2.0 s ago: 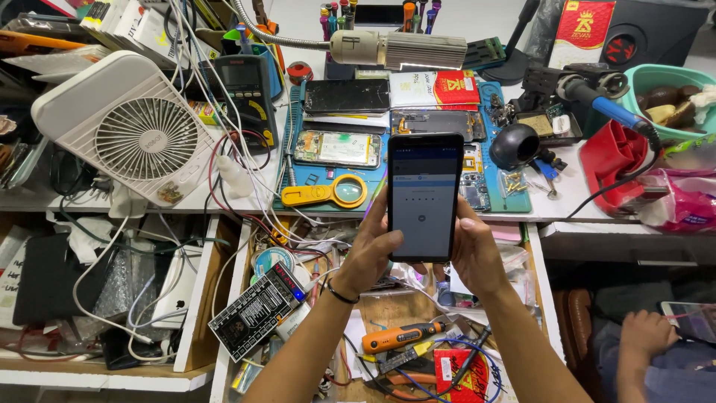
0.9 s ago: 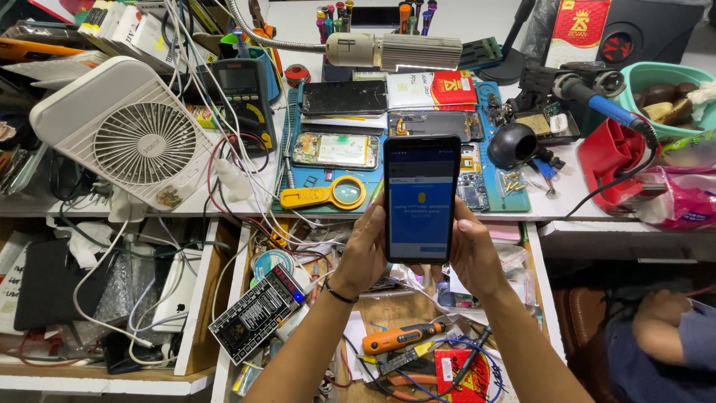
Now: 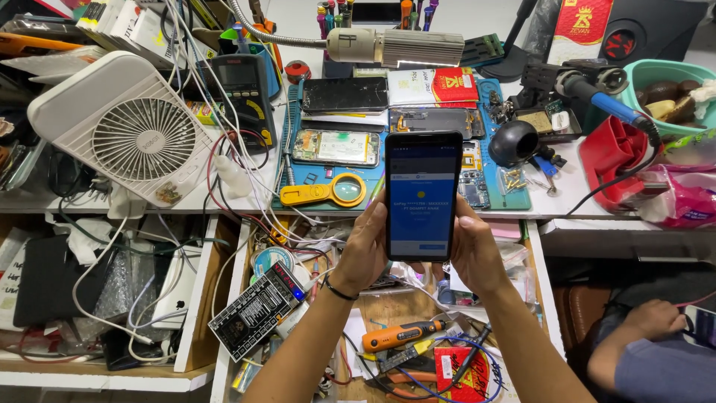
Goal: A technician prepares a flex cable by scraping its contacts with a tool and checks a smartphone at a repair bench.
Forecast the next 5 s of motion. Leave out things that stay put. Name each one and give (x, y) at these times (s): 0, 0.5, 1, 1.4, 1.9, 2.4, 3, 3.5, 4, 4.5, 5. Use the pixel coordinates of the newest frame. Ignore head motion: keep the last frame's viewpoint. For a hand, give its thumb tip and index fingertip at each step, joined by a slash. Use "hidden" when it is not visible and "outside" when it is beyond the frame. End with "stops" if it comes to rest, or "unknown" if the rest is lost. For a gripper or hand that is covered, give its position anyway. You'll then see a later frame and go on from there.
black smartphone: (423, 197) (423, 197) (426, 202) (429, 203) (429, 204) (478, 200) (602, 40) outside outside outside outside
left hand: (373, 206)/(391, 177) (376, 207)/(393, 176) (379, 209)/(398, 181) (381, 209)/(400, 181) (381, 206)/(401, 178) (452, 194)/(456, 160) (381, 275)/(392, 234) (403, 294)/(404, 254) stops
right hand: (464, 220)/(433, 182) (466, 221)/(432, 183) (480, 211)/(432, 182) (501, 206)/(425, 194) (503, 208)/(421, 205) (531, 211)/(453, 198) (552, 72)/(641, 34) outside outside outside outside

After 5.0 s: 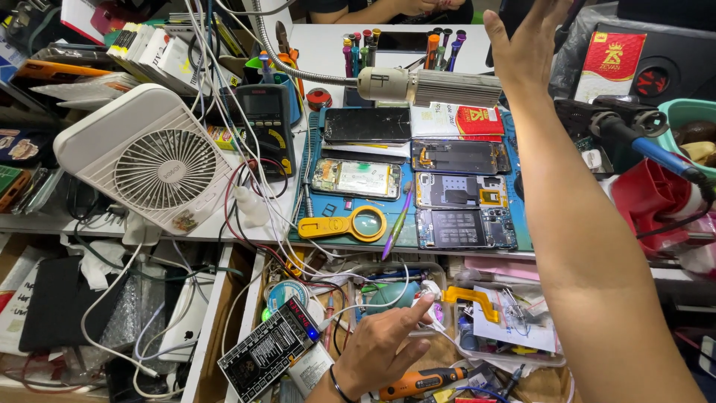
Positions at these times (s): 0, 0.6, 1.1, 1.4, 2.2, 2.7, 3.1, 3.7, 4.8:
black smartphone: (516, 18) (518, 12) (516, 10) (515, 8) (498, 11) (495, 12) (496, 14) (497, 14) hidden
right hand: (486, 8)/outside (486, 5)/outside (484, 5)/outside (484, 3)/outside (473, 3)/outside stops

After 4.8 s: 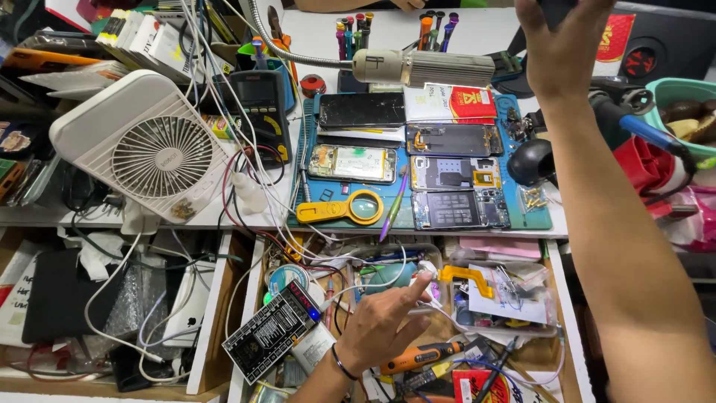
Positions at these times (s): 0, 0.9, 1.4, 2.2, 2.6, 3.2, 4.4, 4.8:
black smartphone: hidden (519, 230) (515, 229) (511, 228) (511, 228) (509, 227) (444, 284) (228, 333)
left hand: (428, 319)/(424, 274) (423, 320)/(414, 273) (421, 317)/(415, 271) (421, 317)/(414, 271) (421, 317)/(414, 271) (420, 317)/(414, 271) (454, 376)/(390, 263) (269, 380)/(176, 315)

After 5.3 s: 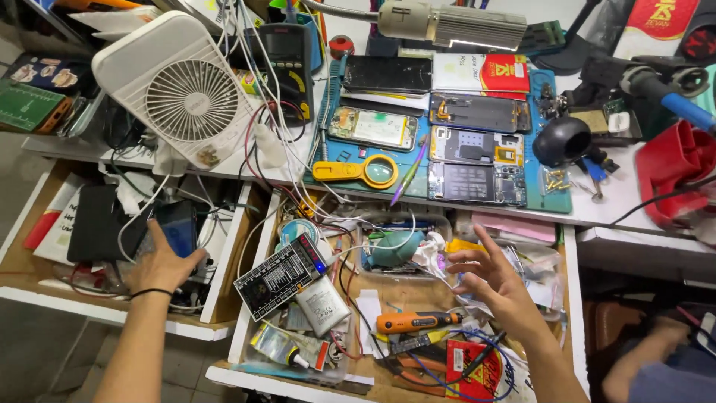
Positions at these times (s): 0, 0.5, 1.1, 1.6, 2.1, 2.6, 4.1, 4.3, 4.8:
black smartphone: (177, 229) (179, 246) stops
crumpled white tissue: (432, 253) (432, 253) (451, 259) (455, 266) (455, 255) (457, 257) (467, 245) (469, 241) (434, 251)
left hand: (204, 250)/(149, 221) (323, 253)/(311, 208) (440, 247)/(438, 247) (452, 274)/(453, 253) (446, 263)/(457, 249) (448, 269)/(457, 255) (338, 172)/(340, 144) (308, 167)/(309, 142) (324, 203)/(331, 176)
right hand: (468, 276)/(477, 224) (516, 250)/(542, 211) (469, 267)/(462, 243) (446, 264)/(427, 257) (450, 259)/(437, 262) (457, 267)/(456, 289) (471, 254)/(481, 282) (467, 254)/(480, 281) (444, 255)/(450, 246)

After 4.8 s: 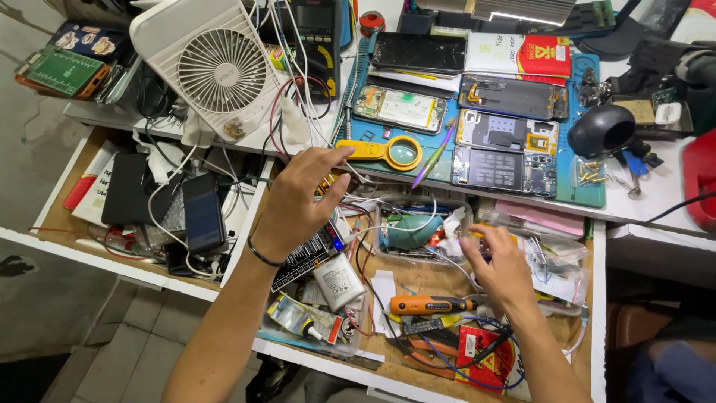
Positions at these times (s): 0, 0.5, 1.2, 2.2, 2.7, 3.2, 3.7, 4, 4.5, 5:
crumpled white tissue: (452, 235) (452, 235) (452, 235) (461, 234) (484, 238) (474, 251) (463, 231) (465, 225) (474, 233) (474, 233)
left hand: (346, 179)/(355, 152) (359, 195)/(364, 164) (378, 158)/(392, 134) (454, 237)/(454, 237) (472, 250)/(470, 241) (467, 252)/(476, 240) (452, 235)/(462, 226) (436, 232)/(456, 216) (448, 234)/(469, 220) (446, 233)/(463, 223)
right hand: (463, 241)/(470, 233) (494, 239)/(510, 205) (553, 257)/(514, 218) (542, 239)/(507, 216) (482, 244)/(463, 255) (461, 254)/(447, 247) (490, 247)/(483, 227) (625, 250)/(594, 215) (552, 258)/(569, 234) (510, 261)/(524, 249)

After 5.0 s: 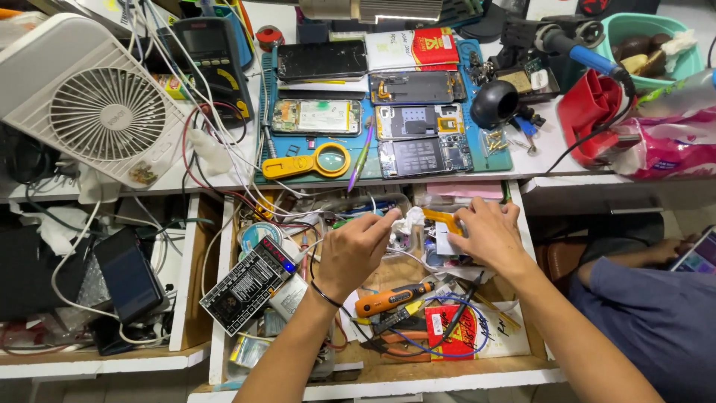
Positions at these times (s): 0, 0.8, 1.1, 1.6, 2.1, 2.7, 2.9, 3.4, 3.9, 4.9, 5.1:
orange flex cable: (444, 218) (435, 221) (419, 229) (414, 214) (395, 205) (494, 184) (493, 182) (470, 186) (460, 186) (459, 192) (461, 195)
left hand: (385, 228)/(397, 214) (399, 235)/(405, 222) (396, 236)/(402, 237) (398, 239)/(400, 238) (386, 227)/(385, 220) (278, 194)/(272, 176) (268, 193)/(260, 176) (289, 196)/(282, 177) (285, 199)/(257, 178) (216, 202)/(205, 175) (263, 174)/(267, 158)
right hand: (449, 237)/(458, 222) (465, 230)/(464, 230) (452, 232)/(449, 235) (441, 217)/(438, 221) (381, 217)/(361, 196) (503, 184)/(485, 193) (487, 181)/(472, 191) (457, 184)/(448, 187) (442, 189)/(440, 189) (444, 190)/(436, 200) (440, 191)/(433, 198)

